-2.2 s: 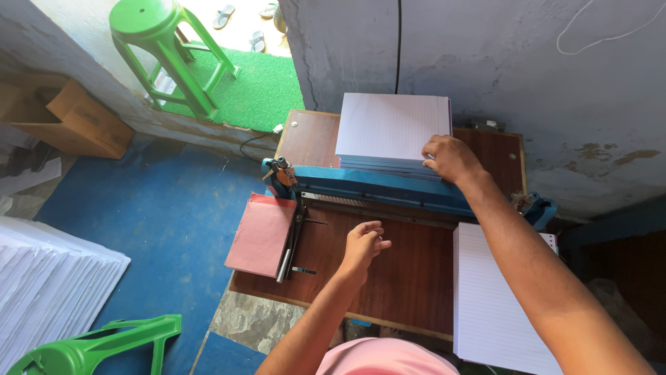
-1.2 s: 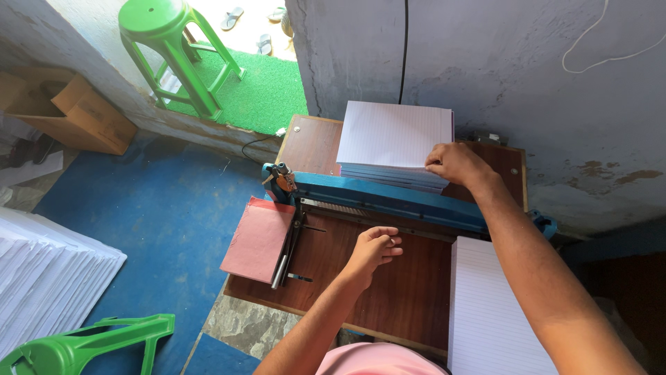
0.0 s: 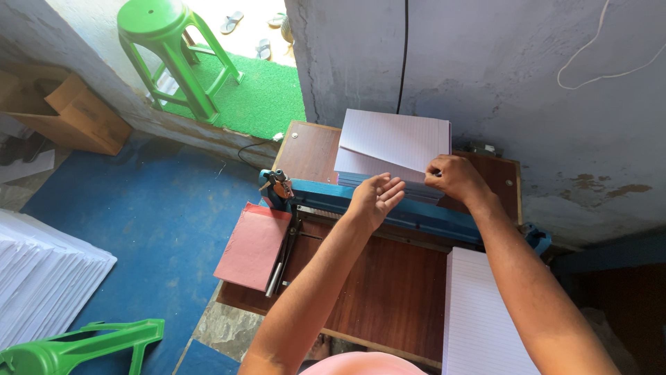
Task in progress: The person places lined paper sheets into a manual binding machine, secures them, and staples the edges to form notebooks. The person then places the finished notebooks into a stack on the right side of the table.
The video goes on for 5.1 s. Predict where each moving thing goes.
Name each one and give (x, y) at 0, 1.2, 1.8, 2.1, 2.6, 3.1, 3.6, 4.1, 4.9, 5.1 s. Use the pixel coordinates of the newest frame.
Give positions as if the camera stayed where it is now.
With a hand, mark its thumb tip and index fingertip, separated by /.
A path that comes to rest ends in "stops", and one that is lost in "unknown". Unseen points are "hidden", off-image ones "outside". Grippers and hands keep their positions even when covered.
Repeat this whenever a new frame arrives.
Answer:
bunch of lined paper sheets: (393, 141) (402, 137) (365, 220) (355, 255) (361, 259) (361, 250) stops
left hand: (382, 177)/(387, 176) (374, 158)/(378, 162) (330, 248)/(334, 249) (324, 282)/(329, 287) (331, 281)/(339, 281) (334, 265)/(342, 266) (329, 268)/(332, 276) stops
right hand: (427, 176)/(430, 174) (454, 158)/(446, 163) (409, 262)/(402, 260) (398, 294)/(391, 294) (403, 291)/(399, 291) (411, 286)/(409, 285) (407, 284)/(405, 283) (408, 284)/(407, 281) (397, 293)/(407, 275) (398, 294)/(407, 277)

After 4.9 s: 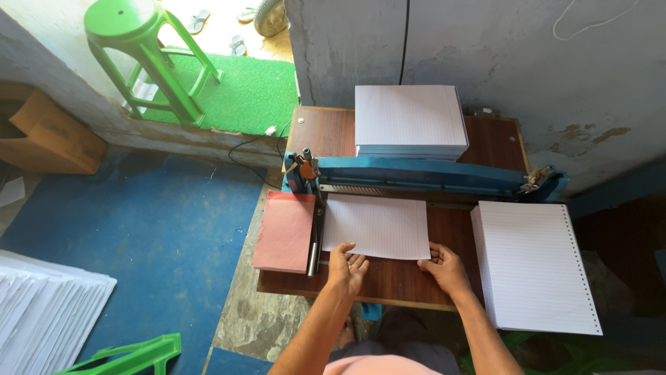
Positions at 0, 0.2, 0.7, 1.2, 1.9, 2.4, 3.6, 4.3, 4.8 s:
bunch of lined paper sheets: (376, 226) (376, 227) (376, 228) (376, 228) (374, 229) (381, 230) (482, 252) (526, 267) (520, 267)
left hand: (351, 244)/(351, 253) (350, 246)/(350, 255) (350, 247)/(351, 257) (350, 247)/(349, 257) (364, 263)/(356, 254) (379, 254)/(386, 240) (438, 241)/(437, 236) (480, 255)/(471, 242) (480, 256)/(446, 230)
right hand: (420, 261)/(426, 243) (420, 262)/(425, 245) (421, 263)/(426, 247) (420, 263)/(424, 246) (425, 252)/(423, 252) (431, 251)/(430, 252) (515, 258)/(510, 254) (550, 273)/(559, 261) (547, 261)/(561, 260)

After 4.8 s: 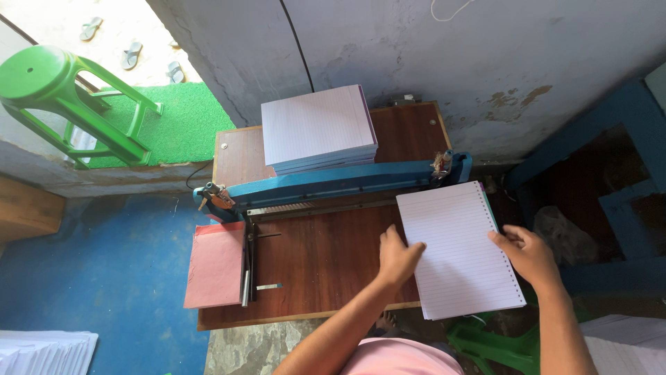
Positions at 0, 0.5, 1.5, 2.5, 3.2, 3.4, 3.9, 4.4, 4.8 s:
left hand: (422, 245)/(391, 225) (440, 240)/(411, 229) (390, 223)/(376, 217) (347, 229)/(347, 218) (352, 204)/(360, 201) (339, 160)/(349, 163) (310, 136)/(311, 142) (312, 139)/(310, 149) (311, 142)/(311, 150)
right hand: (489, 236)/(507, 230) (512, 210)/(483, 228) (456, 172)/(466, 161) (358, 150)/(356, 145) (357, 143)/(359, 140) (357, 141)/(359, 138) (357, 144)/(360, 143) stops

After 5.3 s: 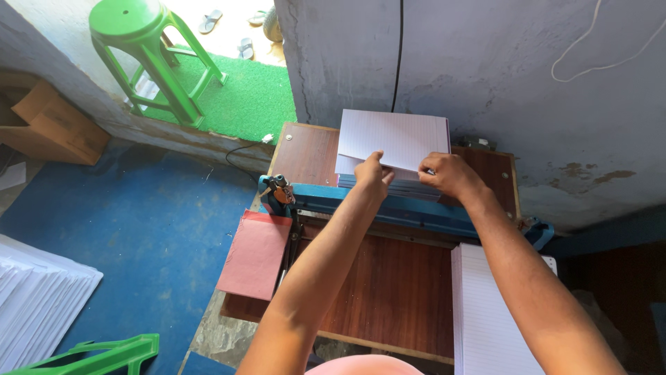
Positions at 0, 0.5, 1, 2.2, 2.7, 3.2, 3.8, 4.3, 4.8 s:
bunch of lined paper sheets: (393, 140) (394, 140) (390, 174) (365, 252) (355, 251) stops
left hand: (379, 150)/(379, 157) (374, 159)/(376, 162) (357, 204)/(362, 206) (344, 271)/(349, 270) (333, 267)/(338, 267) (326, 267)/(330, 275) (333, 271)/(334, 277) stops
right hand: (421, 176)/(422, 171) (450, 157)/(455, 157) (443, 220)/(440, 216) (411, 282)/(412, 277) (399, 280)/(398, 276) (398, 276)/(403, 267) (391, 276)/(407, 268) stops

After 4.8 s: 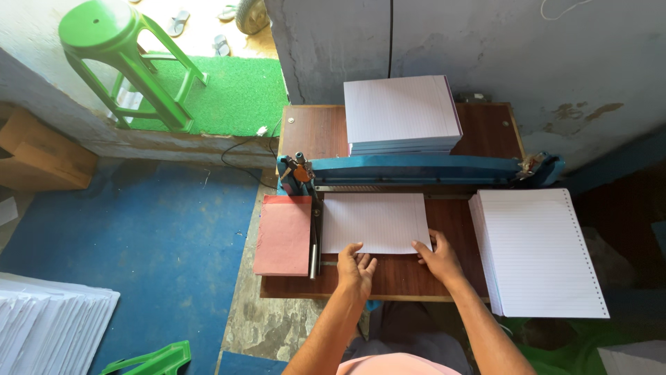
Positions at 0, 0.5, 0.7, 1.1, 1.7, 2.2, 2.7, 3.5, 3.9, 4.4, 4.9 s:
bunch of lined paper sheets: (375, 223) (374, 222) (373, 223) (375, 224) (389, 220) (401, 199) (459, 227) (526, 256) stops
left hand: (359, 243)/(356, 251) (357, 245)/(354, 250) (355, 246)/(353, 251) (384, 266)/(372, 244) (381, 232)/(387, 224) (372, 204)/(375, 203) (419, 218)/(419, 215) (479, 233)/(471, 233) (478, 237)/(464, 225) (502, 246)/(474, 234) (489, 239)/(452, 229)
right hand: (413, 242)/(427, 232) (421, 237)/(427, 227) (421, 238)/(421, 234) (422, 243)/(422, 245) (449, 223)/(434, 230) (433, 229)/(425, 218) (492, 251)/(485, 244) (553, 281)/(559, 278) (558, 270)/(564, 277) (575, 233)/(545, 242) (560, 224)/(557, 237)

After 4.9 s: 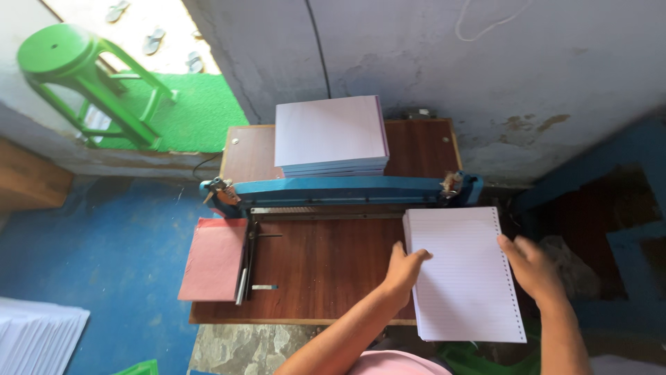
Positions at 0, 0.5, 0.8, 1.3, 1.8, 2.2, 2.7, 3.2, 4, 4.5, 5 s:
bunch of lined paper sheets: (329, 130) (329, 130) (330, 130) (331, 129) (330, 128) (330, 125) (330, 123) (331, 127) (325, 152) (320, 250) (332, 249)
left hand: (429, 258)/(400, 245) (377, 224)/(367, 218) (362, 227)/(354, 223) (359, 223)/(358, 219) (362, 220)/(367, 218) (363, 198)/(367, 200) (312, 141)/(318, 149) (312, 149)/(314, 149) (298, 185)/(304, 182) (298, 283)/(304, 283) (310, 270)/(316, 265)
right hand: (500, 241)/(503, 252) (392, 159)/(394, 145) (376, 164)/(372, 147) (378, 158)/(375, 149) (379, 156)/(377, 148) (381, 150)/(376, 144) (382, 150)/(376, 144) (378, 156)/(379, 141) (392, 177)/(388, 177) (383, 275)/(377, 274) (389, 267)/(387, 265)

